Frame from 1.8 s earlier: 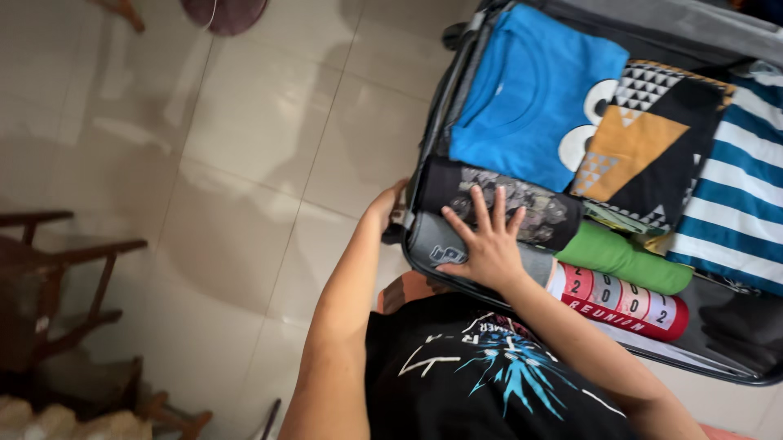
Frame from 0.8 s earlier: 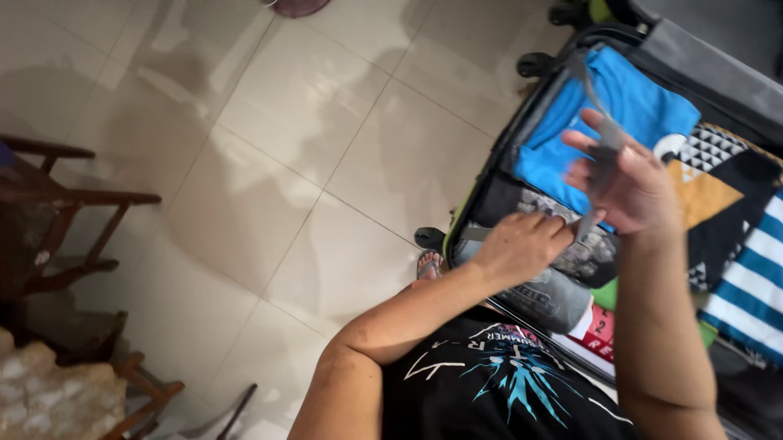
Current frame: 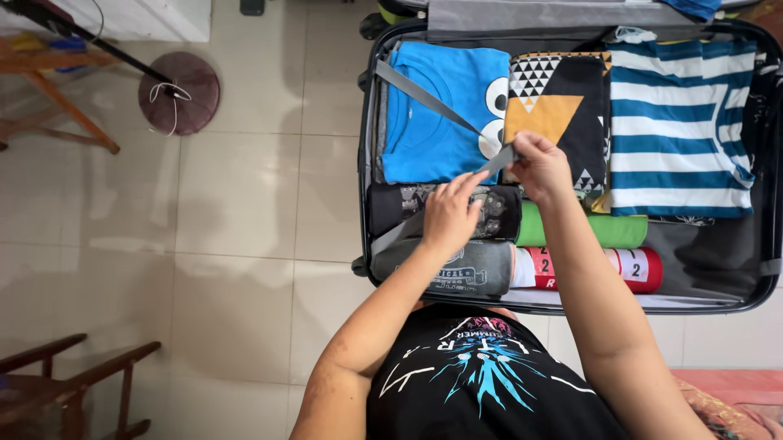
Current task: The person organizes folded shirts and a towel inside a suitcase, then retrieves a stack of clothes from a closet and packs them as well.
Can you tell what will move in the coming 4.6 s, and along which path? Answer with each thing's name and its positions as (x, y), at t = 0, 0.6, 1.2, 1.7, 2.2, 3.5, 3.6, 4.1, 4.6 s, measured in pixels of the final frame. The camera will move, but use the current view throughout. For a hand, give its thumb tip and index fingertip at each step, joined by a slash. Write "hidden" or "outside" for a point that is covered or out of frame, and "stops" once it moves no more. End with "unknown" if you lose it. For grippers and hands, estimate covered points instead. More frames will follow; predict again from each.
teal and white striped shirt: (680, 128) (680, 128) (680, 128) (675, 130) (689, 132) (742, 163) (742, 163) hidden hidden
left hand: (478, 198)/(483, 167) (497, 204)/(490, 166) (618, 238)/(628, 199) (632, 212)/(628, 180) (615, 199)/(619, 175) outside outside outside outside
right hand: (520, 137)/(519, 134) (524, 180)/(535, 161) (721, 282)/(730, 264) (751, 208)/(744, 194) (720, 233)/(728, 215) outside outside outside outside

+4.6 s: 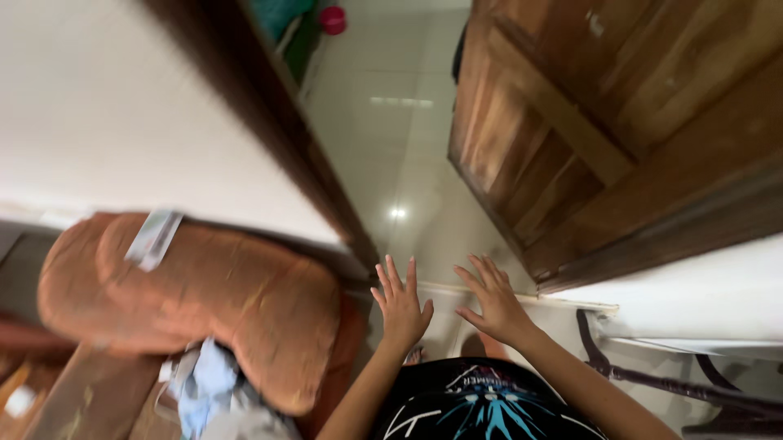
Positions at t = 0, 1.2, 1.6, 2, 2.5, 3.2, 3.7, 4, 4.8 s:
left hand: (430, 303)/(410, 260) outside outside outside outside outside outside outside outside
right hand: (457, 311)/(457, 268) outside outside outside outside outside outside outside outside

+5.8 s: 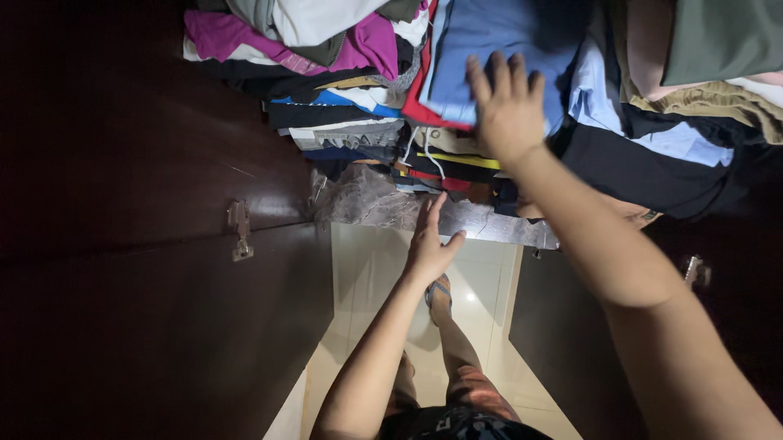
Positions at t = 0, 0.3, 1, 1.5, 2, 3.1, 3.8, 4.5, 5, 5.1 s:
folded blue and red shirts: (495, 61) (491, 19) (493, 22) (487, 225) (507, 378) outside outside outside outside outside
dark gray and purple shirts: hidden (461, 62) (475, 75) (398, 223) (465, 404) outside outside outside outside outside
left hand: (462, 233)/(438, 191) (458, 212)/(434, 172) (431, 115)/(453, 100) (413, 226)/(462, 196) outside/(479, 402) outside outside outside outside outside
right hand: (486, 112)/(476, 56) (506, 50)/(523, 12) (523, 51)/(538, 6) (520, 287)/(496, 257) outside/(498, 416) outside outside outside outside outside

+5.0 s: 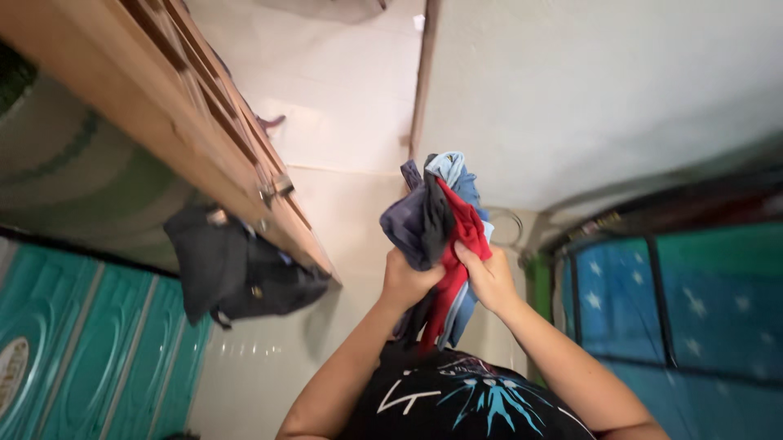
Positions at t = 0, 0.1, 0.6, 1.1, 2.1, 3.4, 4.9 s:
folded blue and red shirts: (462, 232) (451, 187) (425, 20) outside outside outside outside
dark gray and purple shirts: (418, 222) (412, 186) (401, 20) outside outside outside outside
left hand: (442, 264)/(438, 244) (431, 222)/(425, 203) (407, 47)/(397, 15) outside outside outside outside
right hand: (461, 248)/(453, 252) (448, 210)/(442, 209) (422, 36)/(413, 40) outside outside outside outside

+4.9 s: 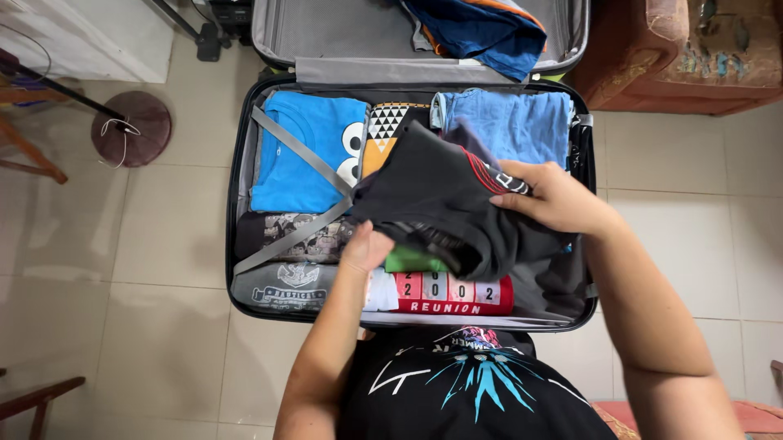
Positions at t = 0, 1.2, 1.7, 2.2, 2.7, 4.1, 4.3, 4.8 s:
dark gray and purple shirts: (447, 202) (464, 186) (466, 174) (463, 172) (462, 161) (474, 135) (456, 131) (453, 163)
left hand: (372, 222)/(388, 199) (433, 161)/(424, 134) (420, 220)/(423, 222) (421, 221)/(420, 210) (467, 183)/(472, 160) (448, 166)/(445, 127) (449, 148)/(415, 130) (457, 172)/(453, 155)
right hand: (493, 207)/(483, 183) (536, 192)/(538, 175) (513, 218)/(499, 209) (519, 209)/(517, 199) (509, 174)/(506, 182) (466, 163)/(460, 116) (469, 158)/(465, 111) (467, 192)/(467, 156)

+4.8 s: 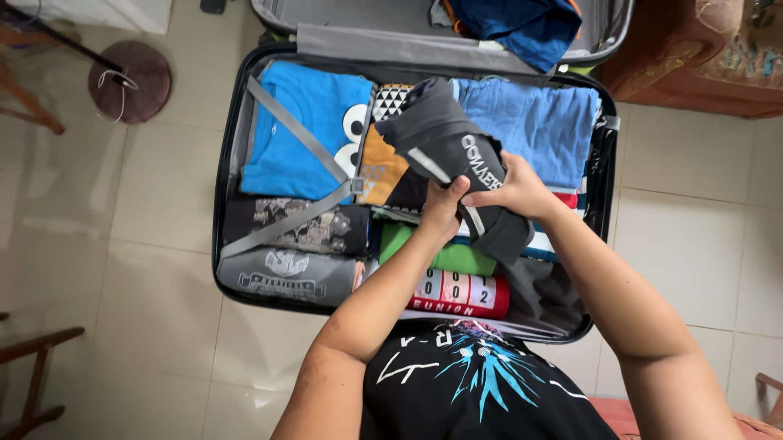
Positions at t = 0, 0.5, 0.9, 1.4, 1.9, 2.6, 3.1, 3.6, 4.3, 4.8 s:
dark gray and purple shirts: (459, 165) (414, 160) (455, 206) (422, 206) (422, 289) (420, 300) (422, 298) (429, 300) stops
left hand: (462, 176)/(460, 155) (448, 182)/(429, 161) (424, 213)/(435, 182) (396, 204)/(393, 182) (375, 279)/(369, 250) (420, 297)/(398, 277) (415, 324)/(419, 284) (415, 320)/(420, 278) (454, 277)/(463, 247) (488, 199)/(503, 183)
right hand: (470, 200)/(475, 160) (430, 246)/(467, 170) (478, 264)/(458, 221) (481, 249)/(441, 216) (462, 301)/(444, 290) (436, 330)/(424, 278) (420, 324)/(427, 281) (427, 248)/(431, 243) (652, 328)/(651, 333) (760, 309)/(763, 304)

